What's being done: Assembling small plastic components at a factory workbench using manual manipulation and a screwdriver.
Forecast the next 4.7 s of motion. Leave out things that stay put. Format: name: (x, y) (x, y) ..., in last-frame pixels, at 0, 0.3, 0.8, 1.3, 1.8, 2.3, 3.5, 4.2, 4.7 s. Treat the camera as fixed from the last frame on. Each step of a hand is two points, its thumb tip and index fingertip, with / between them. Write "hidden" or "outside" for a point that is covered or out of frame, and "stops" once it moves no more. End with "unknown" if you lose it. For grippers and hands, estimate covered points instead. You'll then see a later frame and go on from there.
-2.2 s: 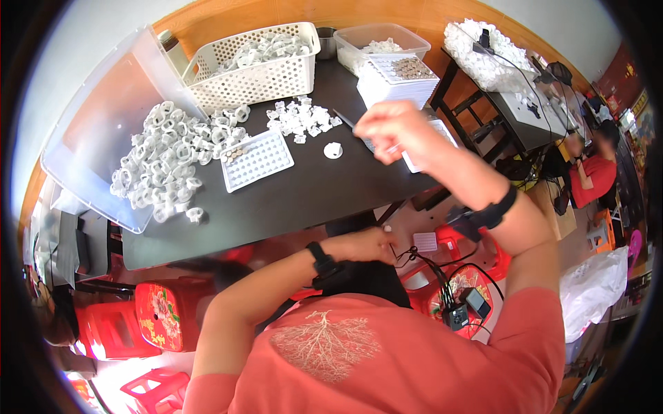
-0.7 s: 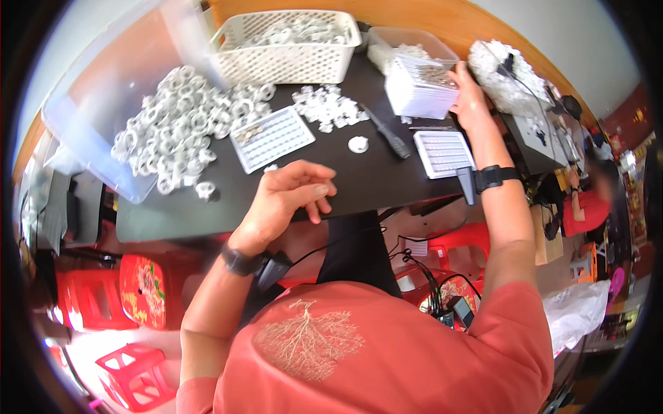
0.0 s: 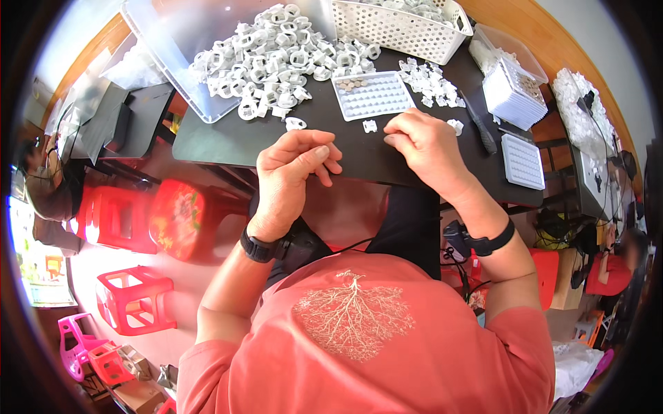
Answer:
white plastic ring housing: (295, 124) (295, 124) (295, 124) (290, 132) (341, 134) (370, 129) (351, 131) (345, 127) (348, 121)
left hand: (323, 151)/(333, 140) (305, 170)/(312, 158) (272, 153)/(277, 141) (271, 140)/(275, 125) (319, 133)/(340, 121) (350, 127)/(366, 117) (329, 119)/(343, 121) (327, 122)/(341, 120) (329, 118)/(344, 115)
right hand: (390, 138)/(394, 135) (381, 135)/(383, 133) (319, 136)/(319, 131) (304, 131)/(304, 128) (359, 142)/(357, 134) (372, 144)/(378, 122) (364, 134)/(339, 109) (372, 83)/(370, 78) (371, 85)/(374, 79)

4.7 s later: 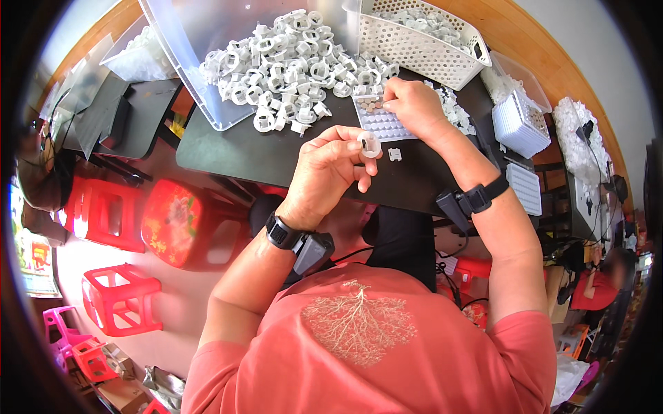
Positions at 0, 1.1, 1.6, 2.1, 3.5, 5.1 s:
white plastic ring housing: (370, 145) (383, 142) (382, 148) (384, 156) (381, 148) (378, 144)
silver button cell battery: (379, 105) hidden (387, 146) (388, 158) (382, 149) hidden
silver button cell battery: hidden hidden hidden hidden (375, 104) (384, 146)
left hand: (353, 141)/(367, 139) (366, 142)/(375, 135) (373, 148)/(379, 137) (376, 155)/(383, 146) (366, 143)/(379, 136) (367, 140)/(376, 136)
right hand: (387, 105)/(389, 99) (409, 145)/(409, 142) (399, 150)/(395, 150) (391, 156)/(398, 156) (379, 104)/(377, 99) (389, 142)/(393, 146)

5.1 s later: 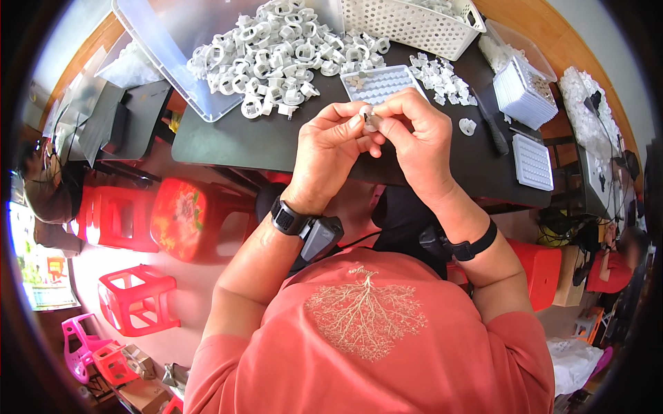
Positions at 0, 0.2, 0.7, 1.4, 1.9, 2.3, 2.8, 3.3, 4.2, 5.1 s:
left hand: (356, 114)/(366, 110) (357, 113)/(367, 110) (350, 112)/(366, 108) (351, 111)/(364, 109) (356, 115)/(367, 112) (356, 115)/(366, 112) (355, 110)/(367, 110) (349, 107)/(364, 108) stops
right hand: (380, 115)/(384, 119) (382, 117)/(384, 118) (375, 116)/(377, 119) (377, 117)/(380, 121) (377, 121)/(382, 122) (379, 122)/(382, 120) (379, 114)/(378, 116) (370, 109)/(370, 111) (368, 103)/(369, 108) (366, 103)/(367, 110)

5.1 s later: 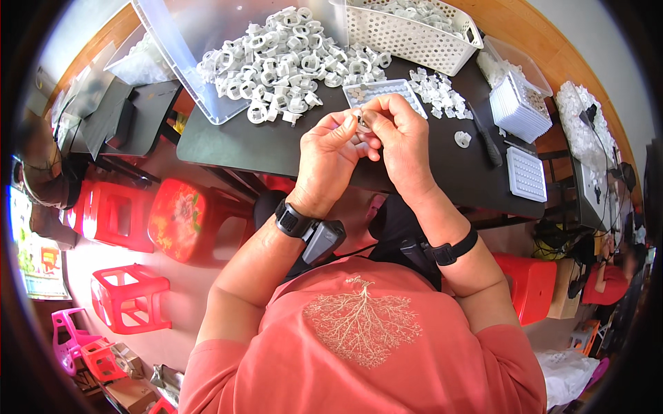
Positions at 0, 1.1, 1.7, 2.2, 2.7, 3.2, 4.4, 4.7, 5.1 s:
white plastic ring housing: (362, 121) (370, 126) (364, 127) (371, 131) (362, 118) (360, 121) (366, 126) stops
small white plastic cover: (386, 139) (386, 139) (386, 139) (386, 139) (386, 139) (386, 141) (390, 142) (375, 125) (372, 125)
left hand: (348, 116)/(358, 117) (360, 126)/(368, 116) (370, 134)/(371, 113) (375, 136)/(375, 118) (347, 114)/(364, 107) (343, 115)/(362, 109) (350, 124)/(366, 113) (351, 124)/(364, 116) (352, 123)/(365, 119)
right hand: (366, 114)/(367, 120) (373, 121)/(374, 116) (380, 131)/(383, 125) (380, 136)/(382, 131) (419, 126)/(419, 119) (397, 152)/(398, 148) (399, 143)/(405, 140) (385, 121)/(389, 122) (377, 125)/(384, 125)

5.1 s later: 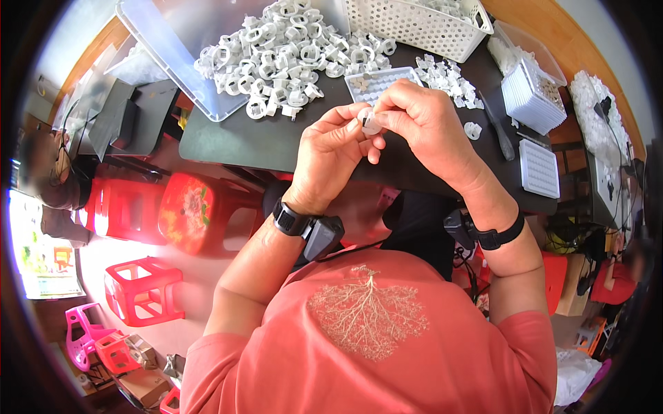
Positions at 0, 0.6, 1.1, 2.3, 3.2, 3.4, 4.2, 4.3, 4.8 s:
white plastic ring housing: (369, 121) (370, 121) (371, 123) (377, 108) hidden hidden hidden hidden hidden
white plastic ring housing: hidden hidden hidden hidden (315, 90) (319, 89) (385, 135) (393, 137) (402, 139)
left hand: (353, 117)/(367, 111) (354, 116)/(369, 110) (355, 117)/(371, 111) (352, 115)/(367, 106) (345, 136)/(354, 125) (301, 134)/(308, 117) (367, 133)/(379, 124) (373, 133)/(383, 125) (383, 134)/(393, 132)
right hand: (379, 118)/(387, 118) (378, 117)/(386, 118) (379, 117)/(388, 117) (385, 98)/(389, 92) (320, 91)/(326, 84) (325, 90)/(331, 84) (390, 156)/(398, 134) (390, 157)/(402, 131) (404, 153)/(407, 126)

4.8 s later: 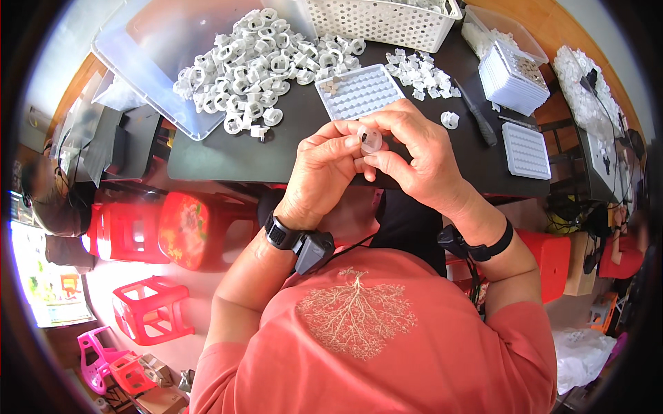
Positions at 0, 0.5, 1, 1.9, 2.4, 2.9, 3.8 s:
white plastic ring housing: (370, 139) (356, 130) (345, 136) (333, 118) (336, 107) (333, 121) (341, 121)
silver button cell battery: hidden hidden (342, 88) (327, 135) (318, 168) (337, 128) (343, 122)
left hand: (351, 136)/(362, 132) (337, 128)/(353, 125) (327, 134)/(344, 125) (312, 117)/(329, 108) (316, 107)/(333, 98) (317, 118)/(331, 107) (326, 118)/(340, 109)
right hand: (374, 152)/(371, 125) (439, 92)/(436, 84) (351, 85)/(349, 83) (342, 140)/(341, 136) (326, 171)/(324, 165) (344, 135)/(345, 127) (354, 118)/(355, 117)

